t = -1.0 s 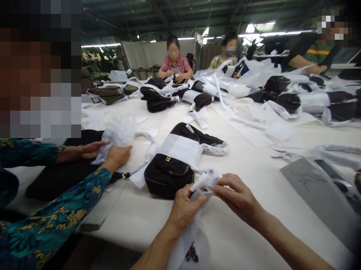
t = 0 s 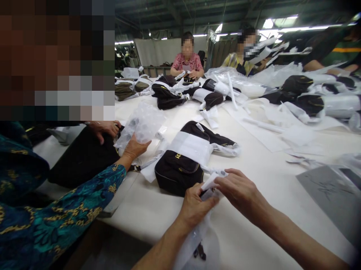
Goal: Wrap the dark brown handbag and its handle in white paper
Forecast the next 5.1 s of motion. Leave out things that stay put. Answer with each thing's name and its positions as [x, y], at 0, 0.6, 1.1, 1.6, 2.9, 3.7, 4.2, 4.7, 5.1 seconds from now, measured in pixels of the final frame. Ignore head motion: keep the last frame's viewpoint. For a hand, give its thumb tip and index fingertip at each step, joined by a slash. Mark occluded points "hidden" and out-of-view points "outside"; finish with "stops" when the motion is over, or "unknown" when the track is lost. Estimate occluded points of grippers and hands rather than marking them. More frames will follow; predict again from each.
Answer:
white wrapping paper strip: [199, 225] [198, 229] [199, 224] [202, 220] [200, 225] [203, 222] [202, 221] [206, 218] [211, 222]
left hand: [218, 199]/[216, 192] [216, 198]/[214, 199] [217, 194]/[219, 192] [216, 194]/[215, 187] [215, 193]/[215, 184] [213, 193]/[213, 184] [212, 193]/[212, 181] [212, 193]/[215, 183] [212, 196]/[220, 186]
right hand: [222, 186]/[217, 188] [214, 190]/[214, 193] [222, 191]/[215, 189] [222, 189]/[221, 186] [216, 189]/[211, 190] [220, 183]/[216, 182] [218, 178]/[215, 181] [220, 181]/[215, 183] [218, 180]/[216, 184]

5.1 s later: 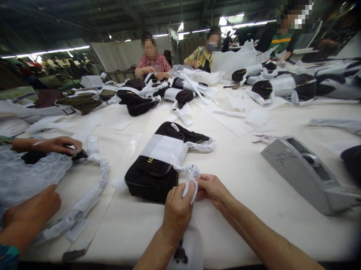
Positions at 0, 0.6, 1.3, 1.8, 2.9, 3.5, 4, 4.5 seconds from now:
white wrapping paper strip: [190, 224] [188, 224] [178, 232] [183, 228] [182, 209] [182, 221] stops
left hand: [190, 197]/[195, 184] [188, 198]/[193, 184] [188, 191]/[187, 181] [186, 190]/[184, 190] [184, 195]/[185, 189] [180, 189]/[183, 189] stops
right hand: [192, 178]/[193, 183] [192, 175]/[191, 182] [186, 185]/[182, 182] [188, 187]/[190, 180] [184, 197]/[192, 196] [183, 190]/[189, 196] [184, 186]/[186, 191] [182, 186]/[181, 191]

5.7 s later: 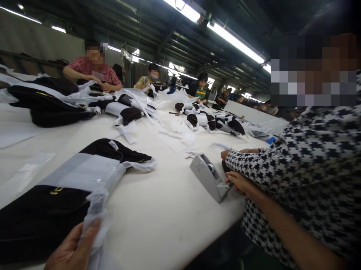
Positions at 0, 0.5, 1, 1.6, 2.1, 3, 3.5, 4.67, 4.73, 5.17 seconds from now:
dark brown handbag with wrapped strap: hidden hidden hidden [64, 195] [64, 195] [62, 194] [60, 196] [72, 183] [71, 183] [74, 181]
white wrapping paper strip: hidden hidden hidden [86, 269] [85, 266] [79, 262] [75, 266] [68, 261] [68, 260] [66, 257]
piece of clear tape: hidden [233, 184] [230, 207] [97, 229] [101, 217] [85, 227] [86, 227] [79, 215] [78, 215] [75, 221]
right hand: [228, 175]/[224, 175] [238, 185]/[237, 183] [229, 204]/[229, 207] [101, 227]/[109, 231] [104, 217]/[108, 208] [86, 230]/[100, 230] [87, 225]/[100, 227] [87, 219]/[77, 215] [84, 221]/[73, 216] [78, 219]/[74, 231]

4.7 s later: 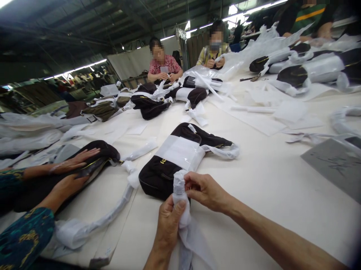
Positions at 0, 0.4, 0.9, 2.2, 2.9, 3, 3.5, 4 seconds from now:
white wrapping paper strip: [184, 221] [183, 219] [190, 220] [195, 231] [197, 242] [198, 242] [196, 233] [195, 229]
left hand: [183, 201]/[185, 201] [184, 197]/[179, 183] [192, 206]/[179, 185] [190, 210]/[191, 194] [197, 204]/[197, 196] [196, 203]/[196, 197] [193, 201]/[192, 198] [192, 199]/[191, 197]
right hand: [188, 194]/[180, 188] [184, 193]/[183, 200] [188, 183]/[192, 193] [205, 203]/[199, 203] [209, 206]/[197, 203] [211, 207]/[196, 205] [207, 207]/[205, 200] [204, 207]/[201, 197]

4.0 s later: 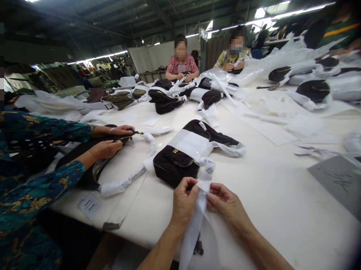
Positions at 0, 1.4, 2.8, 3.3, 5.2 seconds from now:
white wrapping paper strip: [199, 210] [201, 215] [209, 203] [203, 206] hidden
left hand: [198, 186]/[197, 185] [203, 195]/[203, 190] [209, 177]/[210, 172] [210, 176]/[209, 174] unknown
right hand: [209, 194]/[206, 187] [209, 191]/[214, 189] [217, 179]/[217, 179] [209, 195]/[209, 200] outside

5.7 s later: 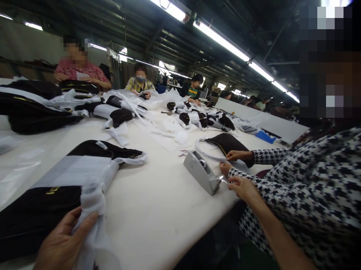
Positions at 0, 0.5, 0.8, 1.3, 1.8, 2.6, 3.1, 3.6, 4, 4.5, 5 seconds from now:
dark brown handbag with wrapped strap: hidden [58, 192] [56, 192] [53, 192] [55, 191] [63, 187] [65, 187] [69, 186] [70, 186] [69, 187] [64, 189]
white wrapping paper strip: hidden [86, 237] [81, 256] [84, 252] [85, 250] [80, 253] [82, 247] [73, 251] [79, 250] [76, 266] [95, 249]
piece of clear tape: [224, 180] [216, 195] [129, 207] [97, 215] [98, 213] [100, 202] [91, 204] [79, 215] hidden hidden hidden
right hand: [229, 185]/[228, 182] [215, 195]/[216, 199] [132, 207]/[137, 210] [100, 215]/[107, 216] [104, 212]/[112, 213] [114, 205]/[108, 201] [100, 207]/[93, 201] [88, 222]/[74, 224] [72, 234]/[73, 233] [75, 236]/[79, 231] [94, 221]/[94, 221]

